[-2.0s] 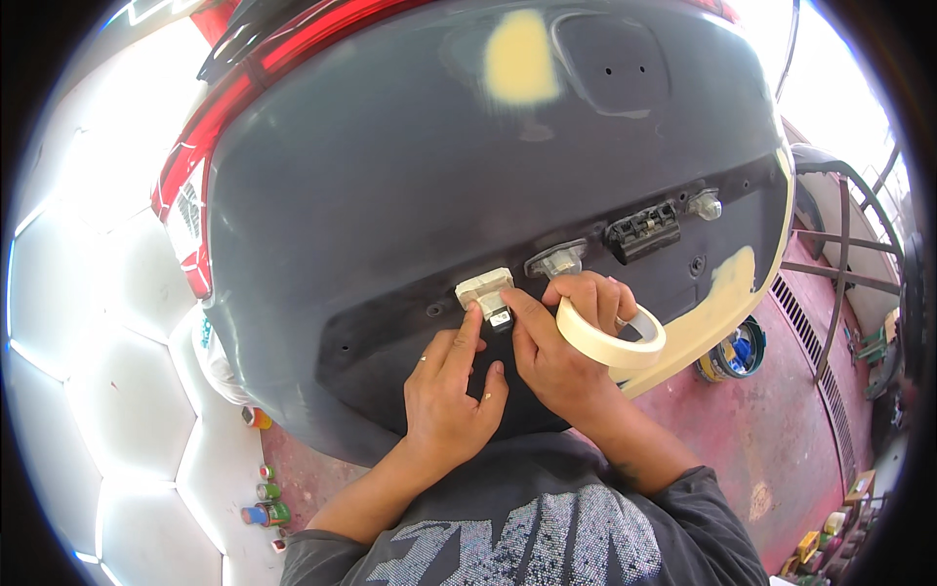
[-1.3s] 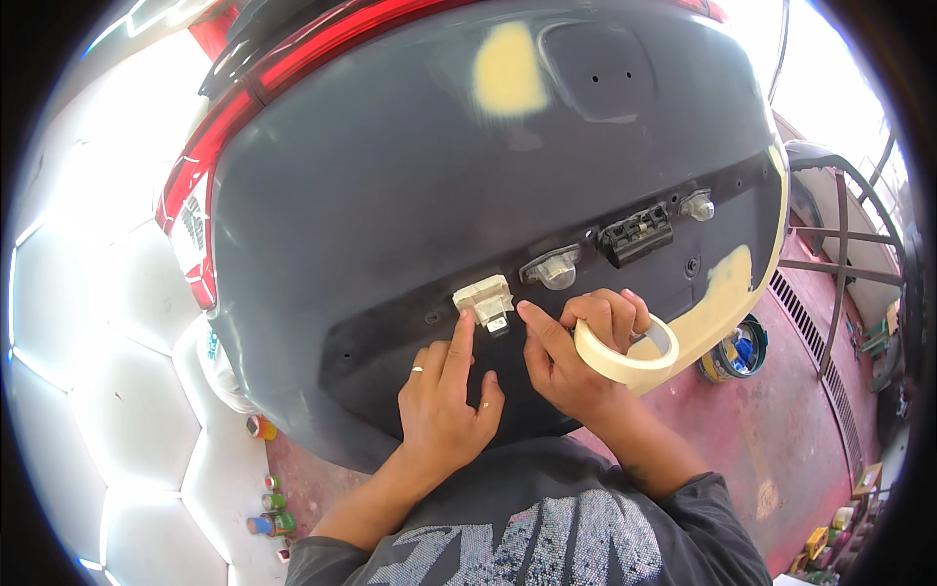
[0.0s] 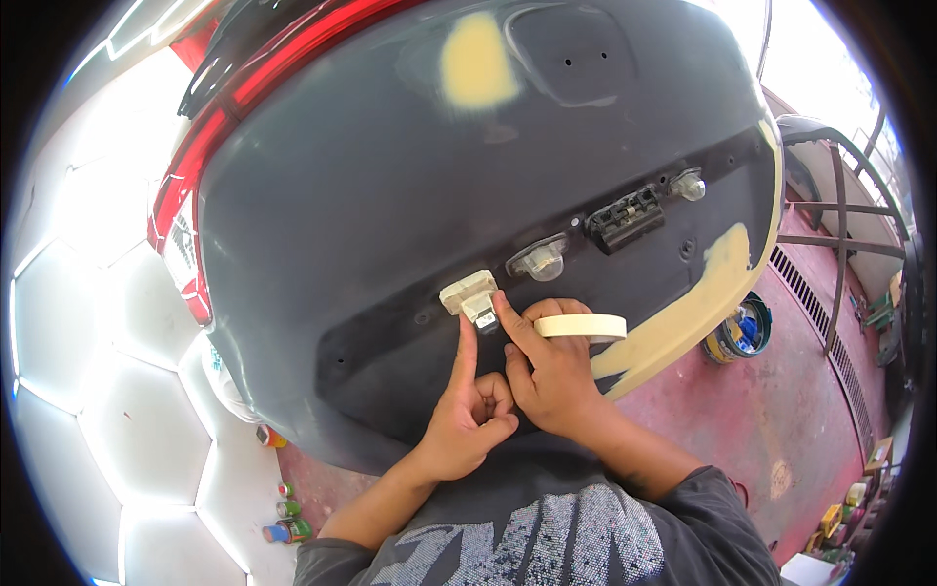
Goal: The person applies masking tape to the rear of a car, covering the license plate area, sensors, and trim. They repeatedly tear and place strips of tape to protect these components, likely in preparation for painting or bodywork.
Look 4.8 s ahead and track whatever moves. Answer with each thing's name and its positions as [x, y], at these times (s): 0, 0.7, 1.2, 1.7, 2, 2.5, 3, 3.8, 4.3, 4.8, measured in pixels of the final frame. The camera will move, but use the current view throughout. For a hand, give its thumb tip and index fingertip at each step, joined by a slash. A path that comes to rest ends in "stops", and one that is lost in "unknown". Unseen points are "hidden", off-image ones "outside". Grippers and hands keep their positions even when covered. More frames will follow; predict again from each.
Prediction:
roll of cream masking tape: [581, 328] [587, 330] [597, 323] [606, 313] [643, 322] [601, 354] [557, 368] [541, 385] stops
left hand: [512, 420]/[461, 318] [483, 384]/[457, 307] [440, 353]/[449, 308] [453, 298]/[456, 275] [427, 314]/[444, 288] [463, 371]/[452, 327] [539, 424]/[532, 372] [516, 435]/[509, 404] [519, 434]/[509, 406] [511, 420]/[504, 396]
right hand: [510, 350]/[494, 301] [517, 343]/[489, 296] [533, 330]/[493, 284] [537, 319]/[501, 279] [569, 344]/[561, 299] [587, 399]/[624, 279] [556, 421]/[575, 309] [524, 439]/[504, 365] [528, 437]/[504, 362] [523, 431]/[500, 353]

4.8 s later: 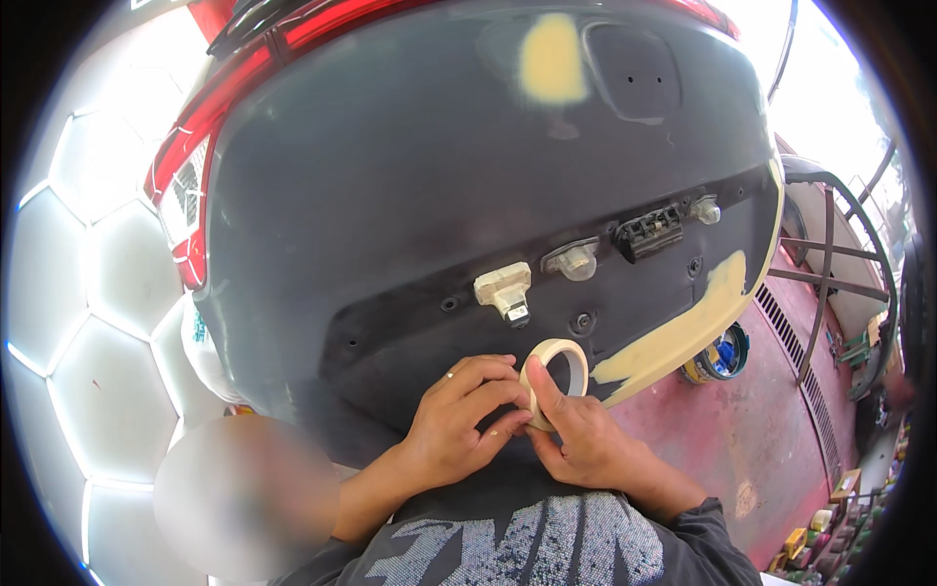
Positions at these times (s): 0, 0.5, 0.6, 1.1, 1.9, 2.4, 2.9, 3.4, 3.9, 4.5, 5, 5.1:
roll of cream masking tape: [555, 379] [554, 377] [554, 376] [581, 355] [630, 224] [716, 254] [653, 316] [642, 299] [634, 295] [631, 299] [609, 328] [604, 330]
short strip of masking tape: hidden hidden hidden [543, 391] [363, 337] [399, 342] [516, 349] [521, 310] [517, 307] stops
left hand: [524, 417]/[523, 392] [518, 395]/[522, 375] [516, 396]/[522, 376] [541, 405]/[524, 395] [354, 368]/[331, 373] [400, 372]/[377, 373] [492, 369]/[484, 364] [500, 318]/[483, 308] [492, 303]/[465, 285] [493, 310]/[480, 309] [510, 380]/[494, 308] [516, 391]/[492, 309]
right hand: [533, 429]/[530, 348] [536, 431]/[540, 330] [533, 431]/[541, 327] [561, 395]/[572, 334] [505, 293]/[507, 196] [573, 284]/[625, 201] [544, 364]/[554, 334] [547, 321]/[541, 314] [549, 313]/[539, 305] [548, 319]/[537, 300] [531, 351]/[526, 300] [530, 357]/[528, 301]

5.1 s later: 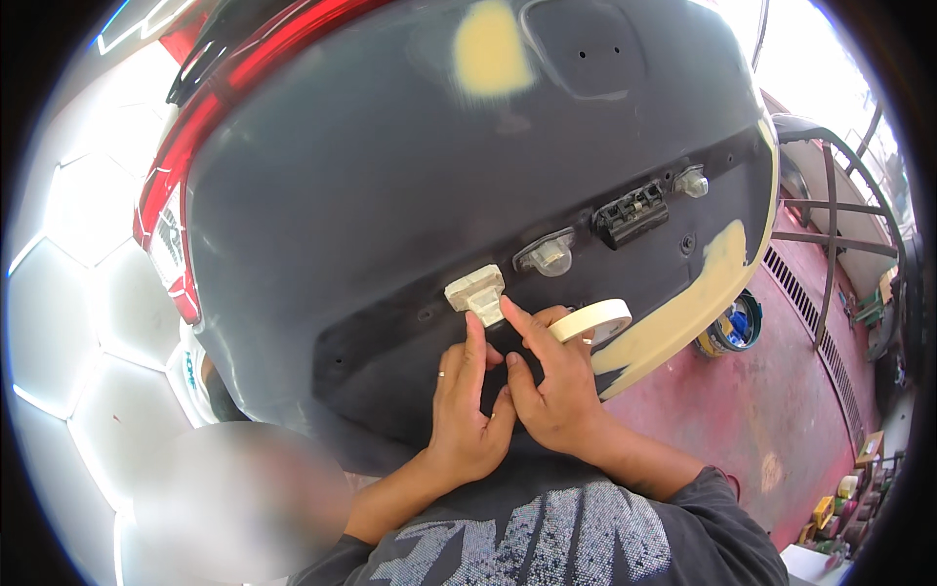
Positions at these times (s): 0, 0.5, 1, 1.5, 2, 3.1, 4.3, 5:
roll of cream masking tape: [591, 324] [596, 311] [576, 360] [562, 359] [557, 389] [601, 350] [631, 320] [637, 296]
longer strip of masking tape: hidden hidden hidden hidden hidden [536, 379] [525, 373] [512, 314]
left hand: [508, 392]/[472, 313] [505, 405]/[460, 315] [487, 398]/[474, 358] [536, 411]/[538, 364] [517, 422]/[513, 403] [494, 386]/[475, 388] [495, 391]/[483, 393] [474, 351]/[475, 348]
right hand: [517, 358]/[507, 301] [523, 361]/[518, 294] [575, 402]/[638, 270] [544, 410]/[599, 318] [531, 433]/[544, 357] [591, 350]/[590, 306] [542, 368]/[538, 356] [546, 303]/[534, 283]

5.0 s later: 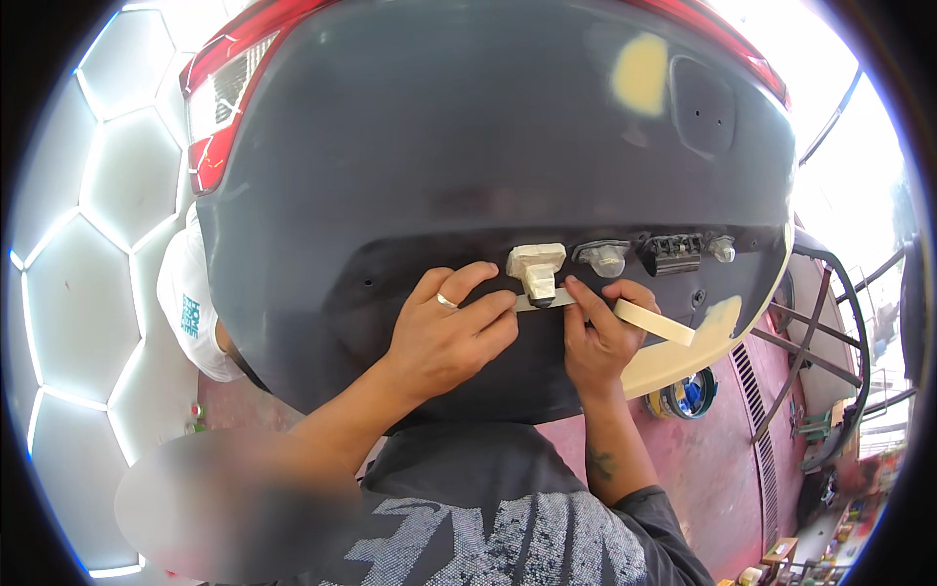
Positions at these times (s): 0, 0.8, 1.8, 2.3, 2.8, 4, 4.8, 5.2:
roll of cream masking tape: [654, 322] [660, 323] [744, 328] [727, 336] [708, 336] [618, 330] [623, 303] [635, 320]
longer strip of masking tape: [543, 300] [558, 298] [594, 302] [545, 299] [535, 303] [517, 299] stops
left hand: [499, 322]/[503, 319] [516, 258]/[516, 251] [516, 301]/[604, 256] [516, 291]/[606, 282] [487, 309]/[514, 306] [475, 305]/[504, 302] [474, 304]/[502, 302] [480, 309]/[503, 310]
right hand: [569, 303]/[571, 280] [573, 298]/[573, 276] [678, 279]/[721, 252] [667, 301]/[692, 278] [623, 308]/[640, 289] [514, 319]/[546, 318] [537, 309]/[552, 296] [532, 323]/[553, 310]

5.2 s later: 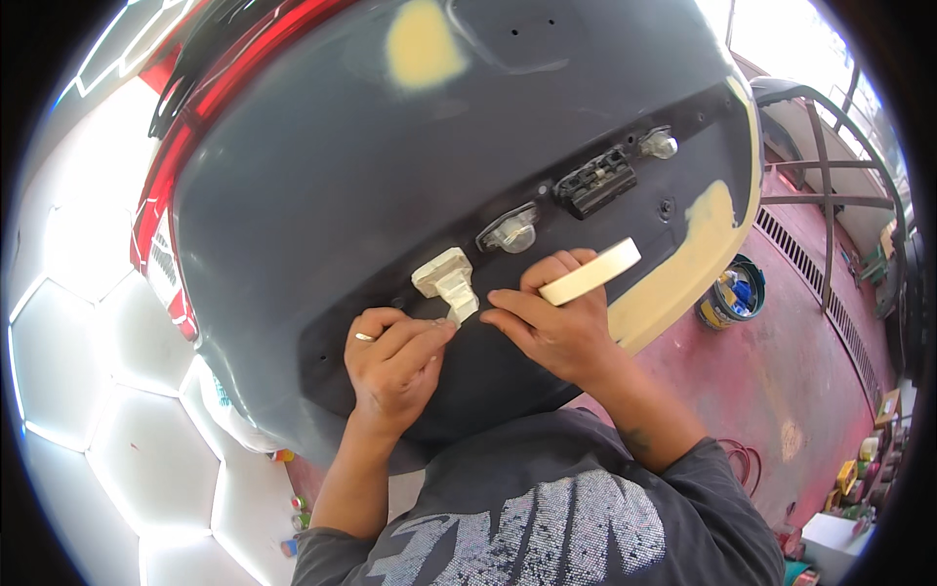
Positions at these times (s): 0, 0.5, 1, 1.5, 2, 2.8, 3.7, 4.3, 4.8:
roll of cream masking tape: [590, 272] [561, 286] [553, 315] [571, 304] [575, 295] [567, 264] [570, 268] [576, 238] [574, 255]
left hand: [434, 333]/[446, 328] [450, 360]/[463, 339] [428, 329]/[430, 305] [445, 337]/[427, 279] [424, 329]/[409, 291] [446, 319]/[446, 301] [444, 324]/[457, 302] [450, 320]/[448, 309] [448, 327]/[442, 297]
right hand: [487, 325]/[495, 305] [471, 359]/[483, 322] [475, 327]/[486, 335] [493, 315]/[493, 312] [493, 316]/[491, 304] [483, 306]/[481, 293] [475, 323]/[495, 297] [482, 306]/[481, 292] [478, 323]/[478, 289]

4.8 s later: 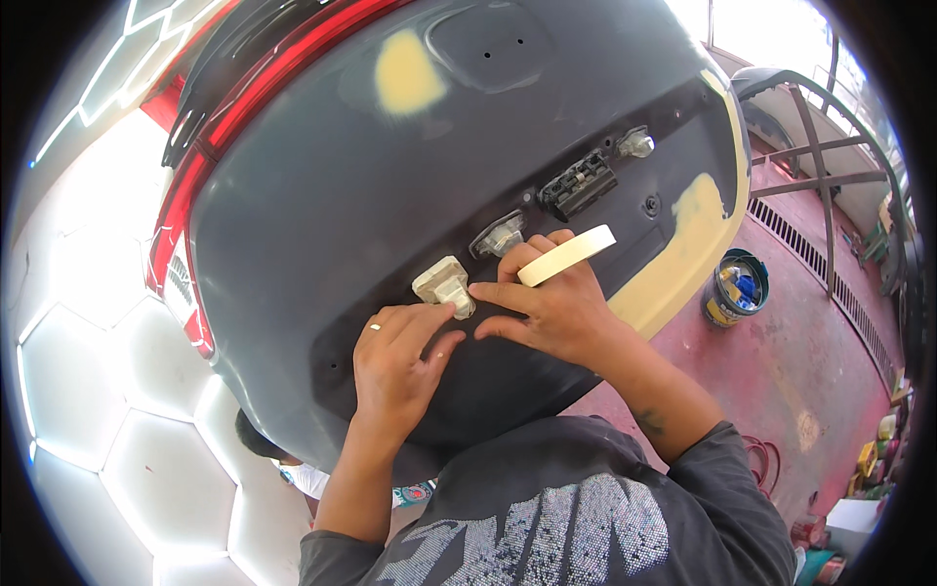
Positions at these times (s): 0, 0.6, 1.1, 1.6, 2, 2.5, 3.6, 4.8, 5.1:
roll of cream masking tape: [567, 256] [565, 303] [563, 282] [536, 295] [535, 300] [546, 335] [533, 372] [636, 224] [577, 255]
small scrap of masking tape: hidden hidden hidden hidden hidden hidden hidden [511, 338] [491, 320]
left hand: [453, 332]/[446, 303] [515, 390]/[452, 307] [499, 399]/[457, 312] [470, 391]/[438, 318] [437, 387]/[435, 318] [513, 390]/[498, 341] [520, 422]/[510, 383] [499, 358]/[485, 357] [478, 339]/[468, 337]
right hand: [481, 327]/[479, 294] [497, 339]/[482, 285] [510, 346]/[489, 275] [485, 353]/[469, 294] [478, 358]/[471, 301] [553, 391]/[563, 272] [532, 425]/[496, 357] [620, 264]/[616, 249] [501, 335]/[509, 312]

